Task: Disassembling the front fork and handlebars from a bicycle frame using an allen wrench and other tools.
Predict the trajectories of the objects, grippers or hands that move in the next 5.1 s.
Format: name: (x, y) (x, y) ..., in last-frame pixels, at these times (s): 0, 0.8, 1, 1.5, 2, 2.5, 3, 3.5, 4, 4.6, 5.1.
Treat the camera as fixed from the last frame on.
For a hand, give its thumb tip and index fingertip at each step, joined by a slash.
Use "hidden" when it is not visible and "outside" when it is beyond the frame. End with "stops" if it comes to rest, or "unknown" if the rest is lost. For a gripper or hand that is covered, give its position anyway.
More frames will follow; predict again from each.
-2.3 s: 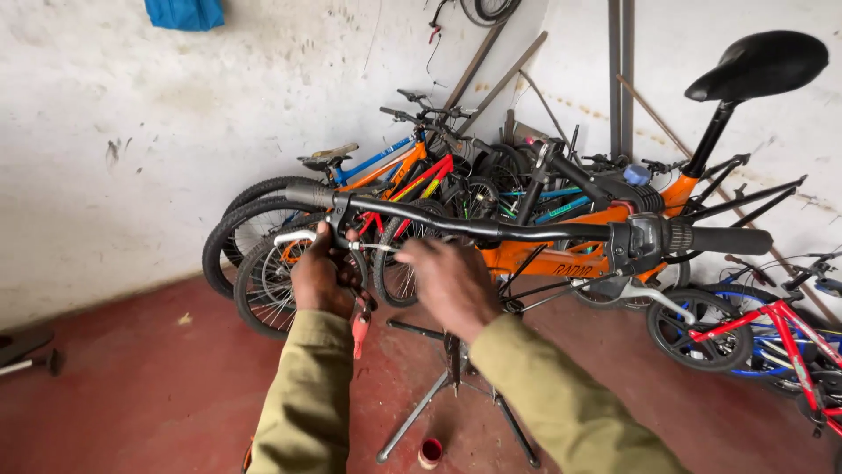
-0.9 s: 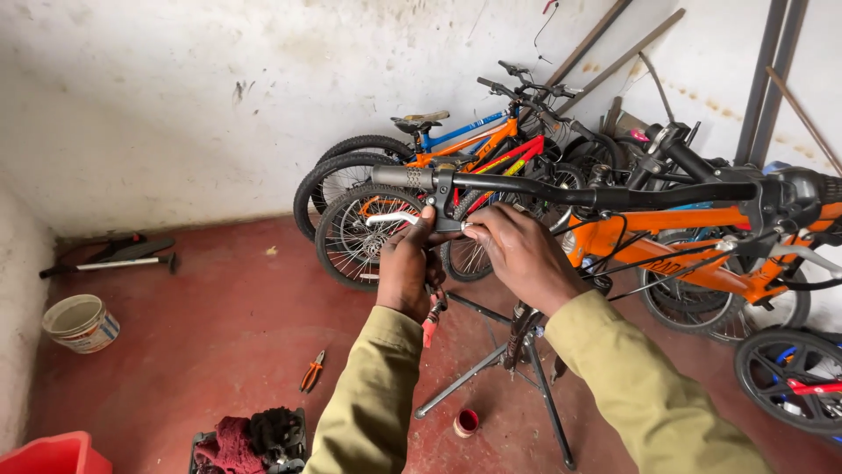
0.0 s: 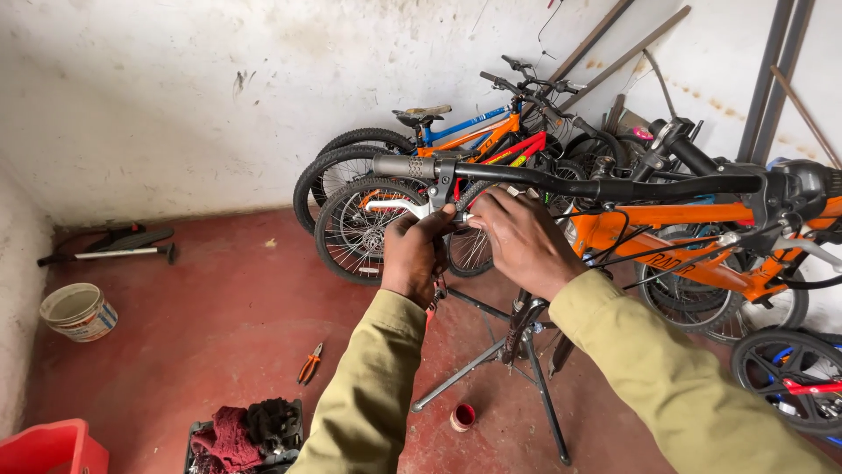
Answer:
bunch of allen keys with red tag: (435, 292) (433, 300) (432, 294) (431, 286) (412, 286) (407, 280) (386, 279) (387, 283) (415, 320) (517, 320) hidden
black brake cable: (579, 221) (570, 238) (579, 243) (587, 253) (586, 256) (565, 234) (550, 248) (531, 263) (547, 239) (612, 290) (580, 279)
black handlebar and front fork assembly: (603, 190) (596, 188) (599, 187) (603, 186) (602, 188) (596, 189) (591, 189) (586, 186) (602, 186) (600, 193) (604, 211)
left hand: (452, 209)/(444, 221) (459, 204)/(450, 222) (457, 195)/(450, 213) (455, 189)/(443, 207) (415, 183)/(425, 200) (418, 180)/(422, 205) (420, 188)/(418, 209) (420, 190)/(414, 214) (437, 237)/(439, 259) (544, 260)/(547, 250) (602, 305)/(587, 301)
right hand: (478, 218)/(478, 222) (481, 221)/(468, 220) (479, 215)/(464, 208) (487, 215)/(474, 214) (485, 223)/(472, 224) (462, 233)/(455, 234) (441, 235)/(443, 231) (449, 234)/(439, 240) (425, 233)/(419, 232) (611, 311)/(625, 296) (585, 306)/(601, 286)

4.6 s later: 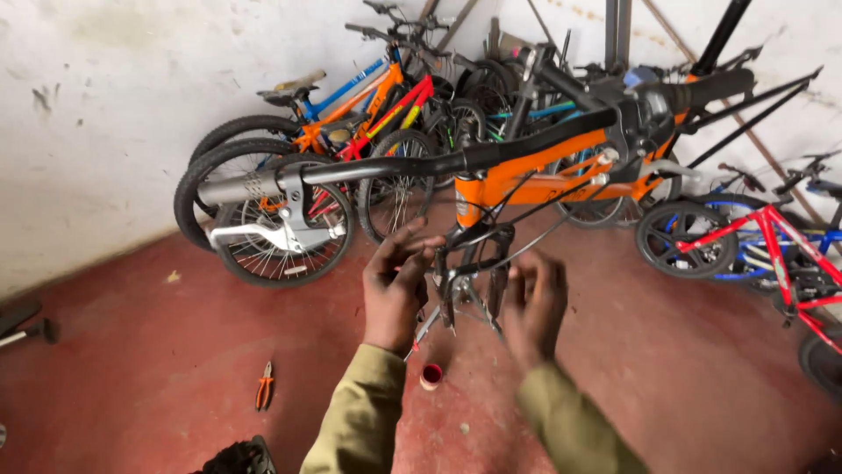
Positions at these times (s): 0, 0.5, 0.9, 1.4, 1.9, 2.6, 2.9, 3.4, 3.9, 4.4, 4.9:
bunch of allen keys with red tag: (421, 323) hidden hidden hidden hidden hidden (444, 293) (438, 304) (436, 288) hidden hidden
black brake cable: (507, 257) (483, 240) (464, 240) (449, 190) (478, 233) (469, 223) (355, 221) (438, 243) (350, 218) (344, 265) (329, 311)
black handlebar and front fork assembly: (467, 161) (486, 166) (424, 127) (421, 134) (425, 128) (426, 128) (426, 128) (426, 128) (426, 128) (423, 130) (415, 127)
left hand: (431, 250)/(433, 236) (508, 262)/(496, 259) (457, 248)/(452, 247) (463, 251)/(453, 249) (487, 271)/(497, 263) (481, 213)/(483, 215) (446, 191)/(454, 185) (445, 187)/(443, 186) (437, 203)/(427, 202) (471, 234)/(453, 231) (462, 218)/(451, 225)
right hand: (514, 274)/(522, 256) (494, 265)/(504, 241) (472, 273)/(480, 248) (476, 237)/(476, 234) (485, 238)/(482, 230) (497, 243)/(486, 244) (470, 236)/(466, 226) (477, 246)/(476, 241) (469, 257)/(470, 261) (476, 270)/(475, 272) (473, 262)/(474, 263)

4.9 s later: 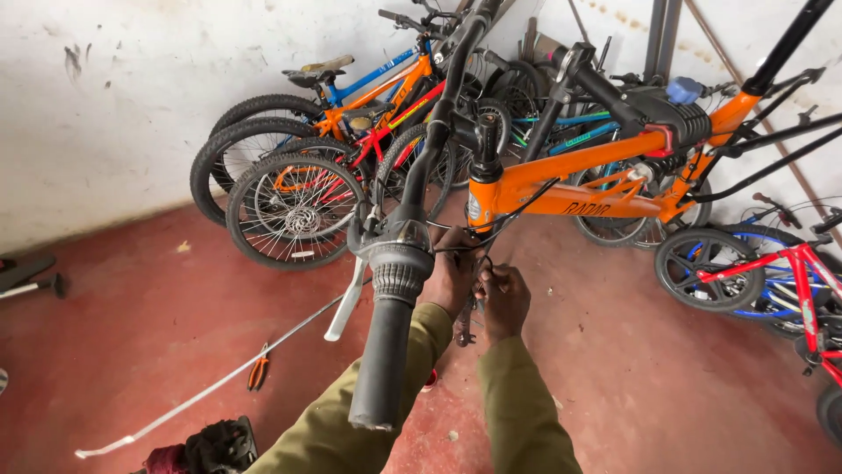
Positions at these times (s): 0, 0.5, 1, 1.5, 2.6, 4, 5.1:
bunch of allen keys with red tag: hidden hidden hidden (474, 340) (453, 390) (479, 323) (448, 289)
black brake cable: (329, 305) (341, 267) (407, 314) (278, 276) (405, 336) (431, 348) (425, 374)
left hand: (480, 224)/(467, 229) (483, 245)/(475, 243) (496, 287)/(494, 287) (496, 253)/(499, 261) (410, 346)/(432, 352) (487, 325)/(477, 319) (493, 365)/(475, 369)
right hand: (485, 271)/(487, 272) (486, 290)/(488, 280) (476, 319)/(483, 318) (478, 324)/(483, 317) (483, 342)/(470, 345) (489, 294)/(489, 288) (506, 308)/(508, 309)

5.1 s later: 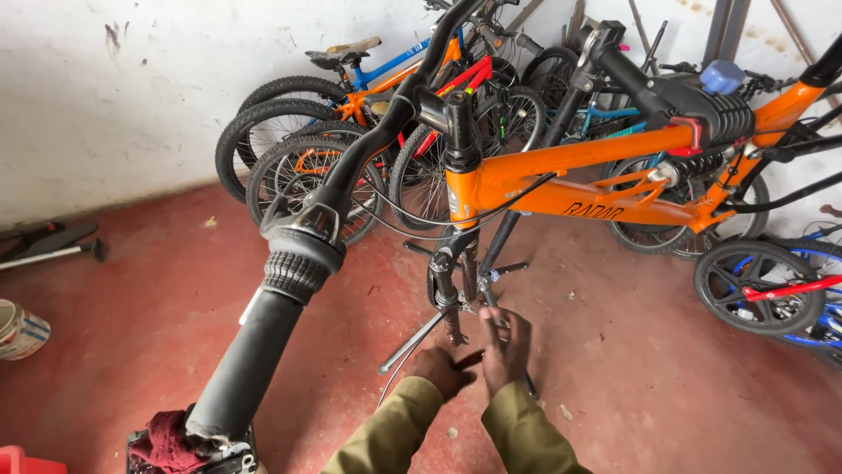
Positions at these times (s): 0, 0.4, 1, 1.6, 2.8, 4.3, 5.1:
bunch of allen keys with red tag: (416, 286) (394, 267) (441, 245) (444, 249) (443, 251) (387, 347) outside
black brake cable: (395, 371) (417, 384) (418, 441) (589, 404) (390, 406) (414, 407) outside
black handlebar and front fork assembly: (410, 100) (409, 102) (418, 104) (425, 104) (403, 110) (357, 143) (357, 143)
left hand: (467, 370)/(450, 371) (426, 279)/(414, 297) (467, 272)/(450, 262) (460, 271)/(451, 264) (463, 285)/(454, 270) (412, 344)/(414, 338) outside
right hand: (484, 311)/(489, 312) (454, 310)/(436, 319) (466, 307)/(461, 319) (468, 302)/(467, 310) (424, 333)/(420, 336) (426, 415)/(423, 418) outside

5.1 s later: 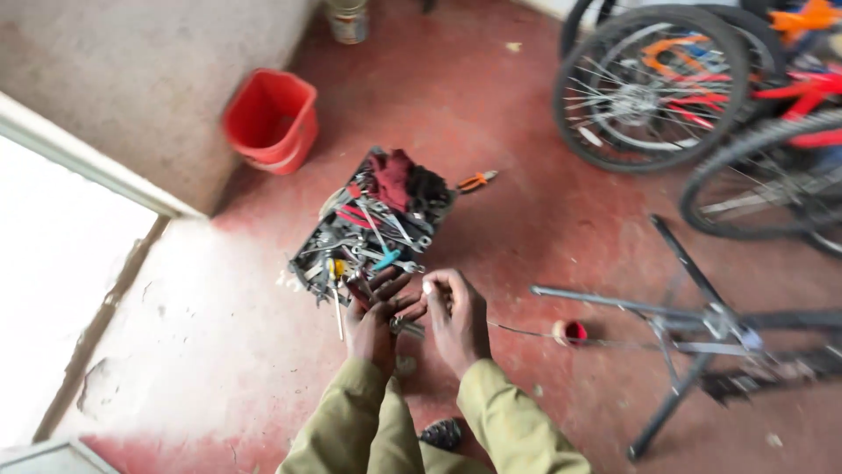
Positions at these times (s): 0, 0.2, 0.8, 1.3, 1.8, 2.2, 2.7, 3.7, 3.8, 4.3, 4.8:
bunch of allen keys with red tag: (368, 300) (321, 298) (312, 304) (298, 270) (422, 248) (730, 304) (840, 365) (822, 339) (831, 356) (790, 387) outside
black brake cable: (533, 333) (540, 317) (462, 334) (479, 332) (588, 324) (831, 360) hidden hidden hidden (678, 365) (678, 365)
screwdriver with yellow and black handle: (337, 276) (337, 276) (329, 282) (317, 254) (445, 232) (777, 341) outside outside outside outside outside
left hand: (399, 301)/(393, 271) (349, 307)/(342, 282) (323, 317)/(318, 297) (313, 267)/(316, 261) (478, 228)/(466, 236) (836, 329)/(767, 334) outside outside outside outside/(822, 444) outside
right hand: (432, 283)/(426, 284) (363, 288)/(356, 287) (320, 286)/(332, 279) (314, 258)/(321, 250) (459, 277)/(458, 247) (772, 388)/(763, 381) outside outside outside outside outside

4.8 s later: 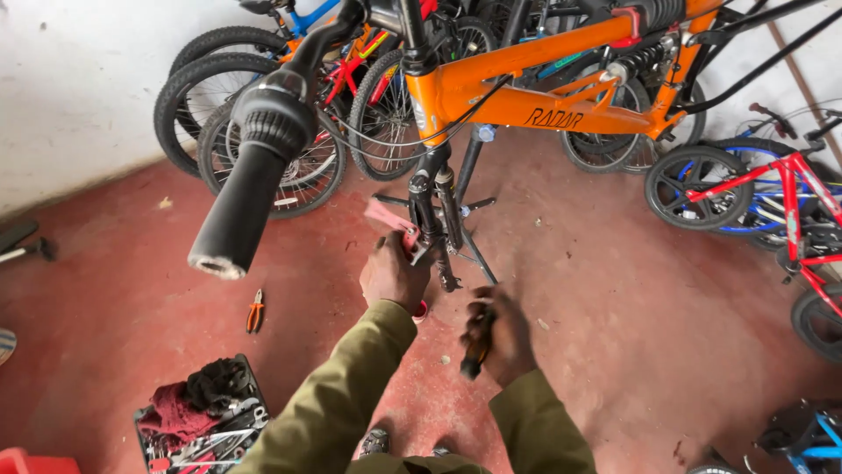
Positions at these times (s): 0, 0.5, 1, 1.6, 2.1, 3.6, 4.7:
bunch of allen keys with red tag: (409, 237) (422, 232) (415, 220) (417, 223) (426, 229) (422, 226) (414, 209)
screwdriver with yellow and black handle: (480, 332) (445, 313) (446, 316) (437, 312) (444, 315) (448, 293) (426, 280)
left hand: (433, 255)/(409, 254) (440, 240)/(412, 217) (448, 229)/(426, 216) (460, 224)/(433, 224) (471, 225)/(442, 230) (465, 223)/(441, 226) (449, 220)/(434, 220)
right hand: (499, 287)/(480, 294) (441, 306)/(444, 291) (453, 303)/(435, 295) (444, 303)/(425, 293) (453, 304)/(432, 301) (456, 278)/(439, 281) (434, 271)/(418, 266)

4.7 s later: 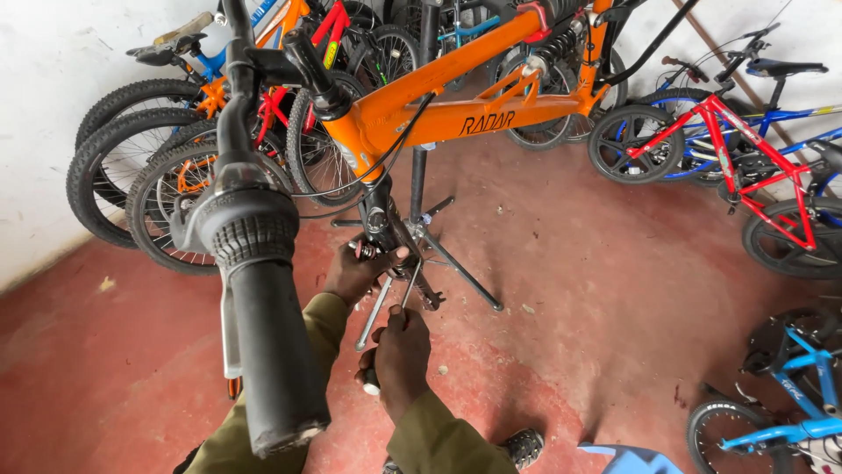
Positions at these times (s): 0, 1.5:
bunch of allen keys with red tag: (364, 249) (384, 283)
screwdriver with yellow and black handle: (395, 323) (415, 354)
left hand: (403, 252)/(388, 254) (394, 291)/(387, 262)
right hand: (401, 311)/(382, 309) (416, 330)/(400, 335)

